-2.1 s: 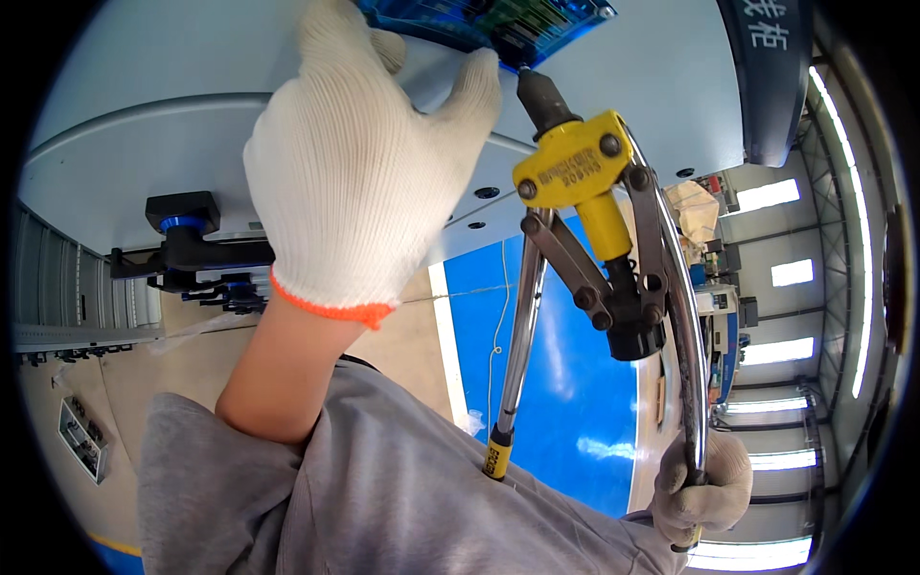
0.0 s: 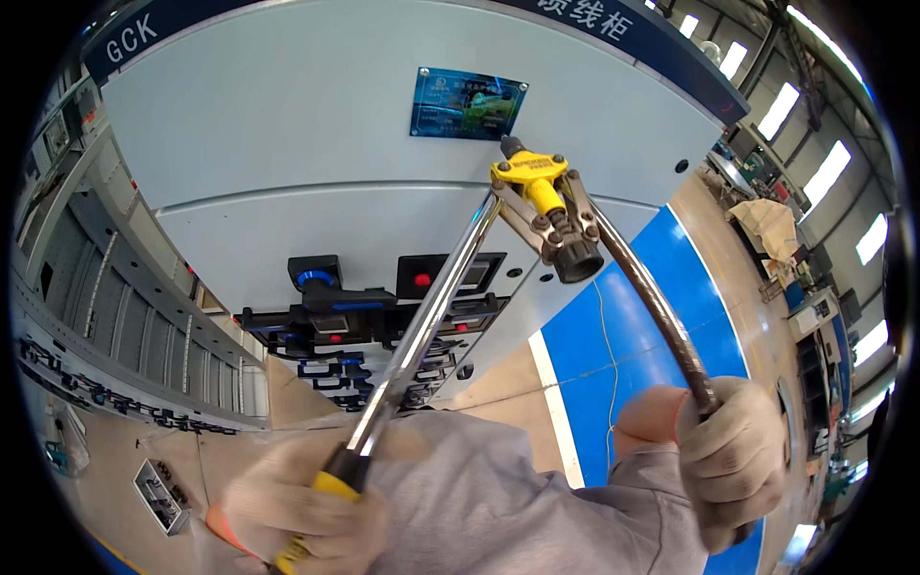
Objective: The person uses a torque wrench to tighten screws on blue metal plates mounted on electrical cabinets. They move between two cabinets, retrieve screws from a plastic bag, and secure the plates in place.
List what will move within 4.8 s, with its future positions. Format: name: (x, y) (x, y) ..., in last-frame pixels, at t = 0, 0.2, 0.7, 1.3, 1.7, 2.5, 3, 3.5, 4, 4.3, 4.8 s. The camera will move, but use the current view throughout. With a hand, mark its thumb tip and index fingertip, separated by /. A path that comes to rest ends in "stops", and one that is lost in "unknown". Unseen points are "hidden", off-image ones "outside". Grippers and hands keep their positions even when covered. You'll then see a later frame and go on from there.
yellow two-handled rivet gun: (539, 194) (518, 174) (534, 181) (534, 187) (533, 214) (532, 194) (557, 196) (611, 159) (574, 206) (602, 217) (599, 165)
left hand: (327, 504)/(393, 458) (121, 391)/(125, 375) (82, 366)/(120, 405) (73, 342)/(106, 385) (69, 390)/(100, 404) outside outside (53, 346)/(84, 389) (471, 574)/outside outside (54, 301)/(80, 340)
right hand: (744, 508)/(727, 477) (796, 427)/(768, 424) (784, 325)/(763, 330) (769, 263)/(762, 270) (787, 291)/(764, 308) outside/(678, 563) (744, 502)/(726, 485) (794, 288)/(775, 295) (662, 542)/(661, 524) (659, 557)/(655, 529) (780, 277)/(760, 283)

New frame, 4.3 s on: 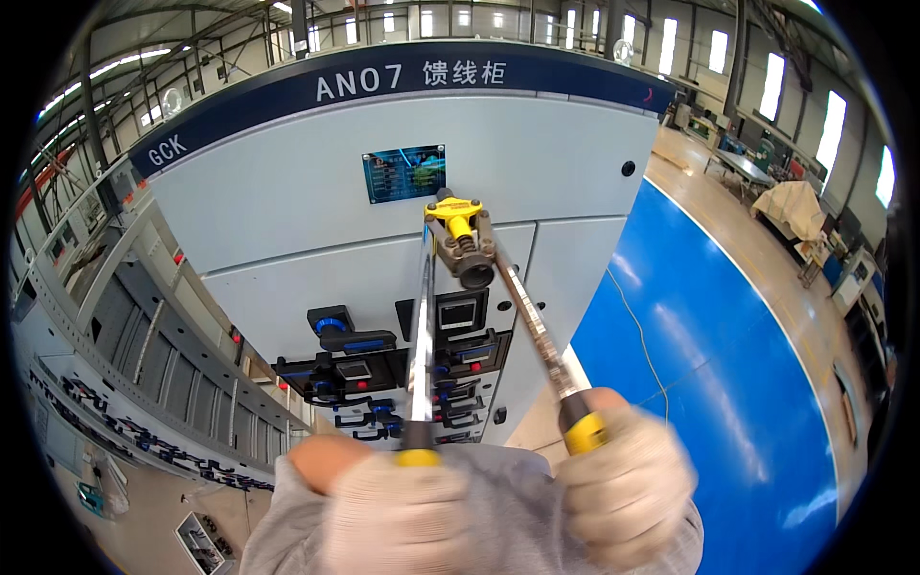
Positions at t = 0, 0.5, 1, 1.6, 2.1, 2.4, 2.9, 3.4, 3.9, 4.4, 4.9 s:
yellow two-handled rivet gun: (457, 227) (449, 194) (417, 233) (459, 216) (438, 219) (450, 223) (419, 233) (409, 246) (444, 225) (467, 217) (443, 227)
left hand: (395, 557)/(375, 547) (139, 306)/(153, 336) outside/(450, 566) (140, 428)/(162, 450) (210, 329)/(218, 319) (331, 434)/(337, 439) (380, 511)/(391, 490) (535, 499)/(544, 474) (295, 473)/(326, 452) (232, 425)/(266, 388) (485, 529)/(504, 478)
right hand: (600, 542)/(604, 514) (751, 241)/(733, 255) outside/(624, 569) (745, 409)/(733, 411) (782, 206)/(766, 233) (840, 165)/(822, 199) (743, 520)/(730, 492) (492, 556)/(564, 571) (770, 409)/(747, 401) (740, 217)/(729, 243) (692, 504)/(682, 481)

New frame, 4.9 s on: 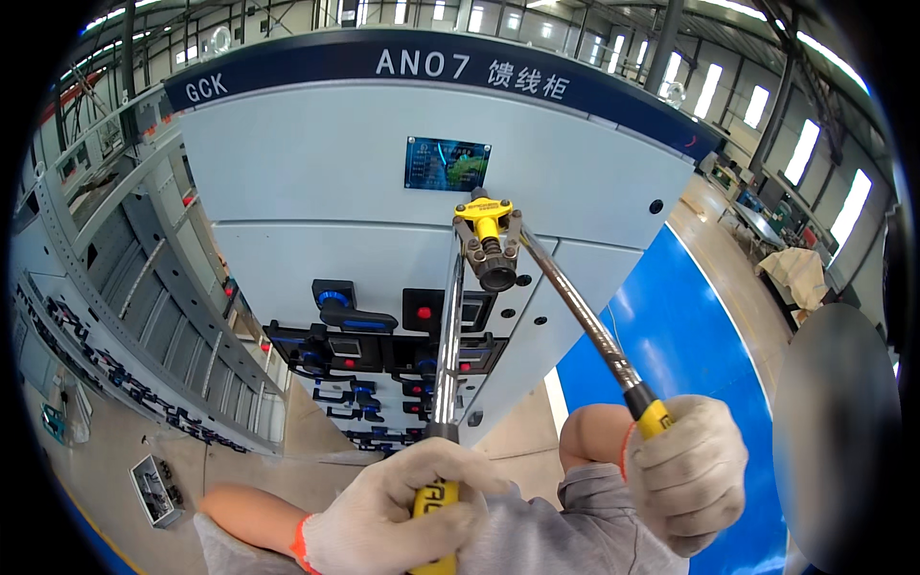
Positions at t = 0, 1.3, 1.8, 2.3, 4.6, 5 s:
yellow two-handled rivet gun: (487, 229) hidden hidden hidden (427, 360) (424, 416)

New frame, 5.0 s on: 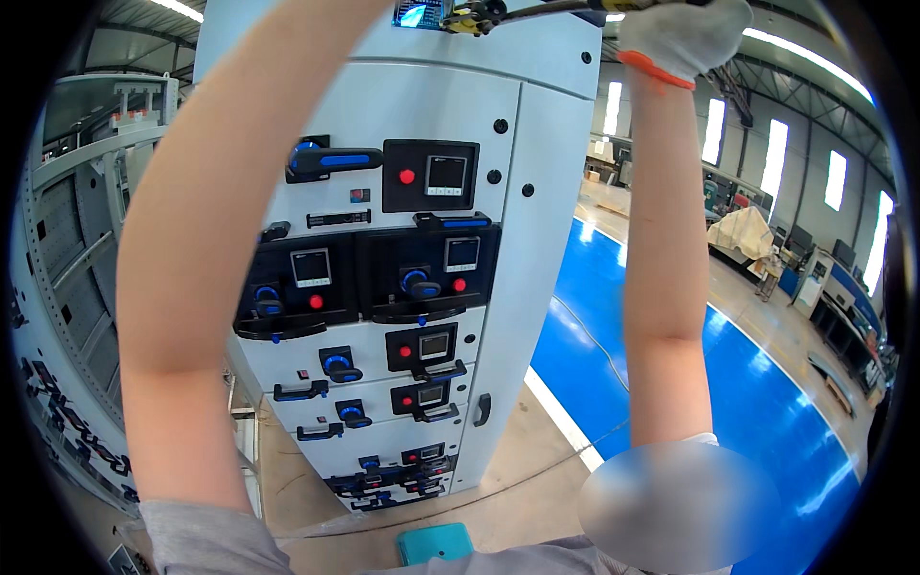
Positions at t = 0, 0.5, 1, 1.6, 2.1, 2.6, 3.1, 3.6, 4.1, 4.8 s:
yellow two-handled rivet gun: (471, 19) (472, 13) (449, 10) (562, 110) (564, 483) (627, 388) (644, 431) (511, 493) (389, 464) (470, 453)
right hand: outside (697, 67)/(694, 75) outside (674, 243)/(665, 259) (541, 503)/(540, 513) (686, 463)/(687, 455) (653, 512)/(653, 505) (571, 536)/(547, 538) (553, 390)/(553, 379) (479, 21)/(490, 4)

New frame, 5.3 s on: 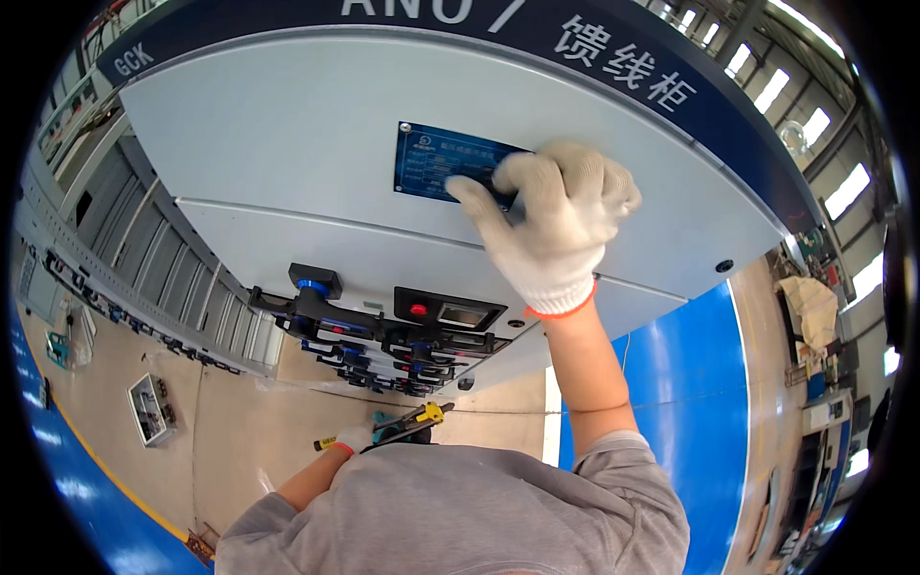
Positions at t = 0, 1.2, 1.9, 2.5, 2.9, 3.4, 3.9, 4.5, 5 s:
small silver blind rivet: hidden hidden hidden hidden hidden hidden hidden (695, 19) (615, 85)
left hand: (377, 436)/(372, 428) (363, 428)/(361, 426) (374, 426)/(371, 427) (377, 429)/(375, 428) (375, 432)/(368, 423) (375, 431)/(368, 424) (367, 427)/(363, 425) (389, 386)/(385, 388) (374, 423)/(378, 424)
right hand: (461, 187)/(517, 193) (355, 171)/(364, 179) (470, 198)/(479, 200) (421, 239)/(439, 237) (425, 383)/(441, 371) (275, 199)/(306, 196) (510, 314)/(528, 323) (744, 73)/(739, 40) (702, 30)/(699, 32)

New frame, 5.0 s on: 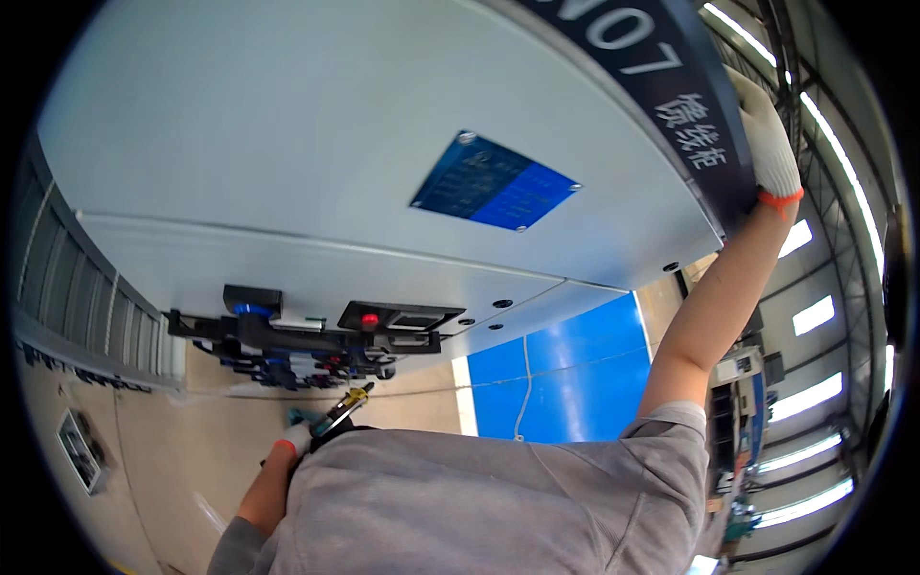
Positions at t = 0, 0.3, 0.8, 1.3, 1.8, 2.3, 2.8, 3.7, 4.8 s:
yellow two-handled rivet gun: (342, 408) (346, 414) (339, 411) (336, 415) (341, 414) (340, 417) (335, 414) (339, 421) (327, 429)
small silver blind rivet: (665, 134) (609, 166) (508, 225) (425, 209) (424, 214) (424, 220) (419, 215) (413, 213) (396, 200)
left hand: (310, 430)/(312, 430) (320, 447)/(317, 438) (309, 440)/(305, 436) (312, 446)/(307, 439) (311, 442)/(307, 436) (304, 438)/(304, 438) (301, 440)/(302, 438) (305, 438)/(304, 441) (296, 464)/(292, 450)
right hand: (711, 79)/(699, 73) (808, 116)/(791, 104) (525, 247)/(524, 224) (447, 223)/(456, 234) (417, 223)/(417, 242) (407, 203)/(428, 210) (411, 213)/(415, 222) (405, 205)/(417, 215) (399, 209)/(412, 213)

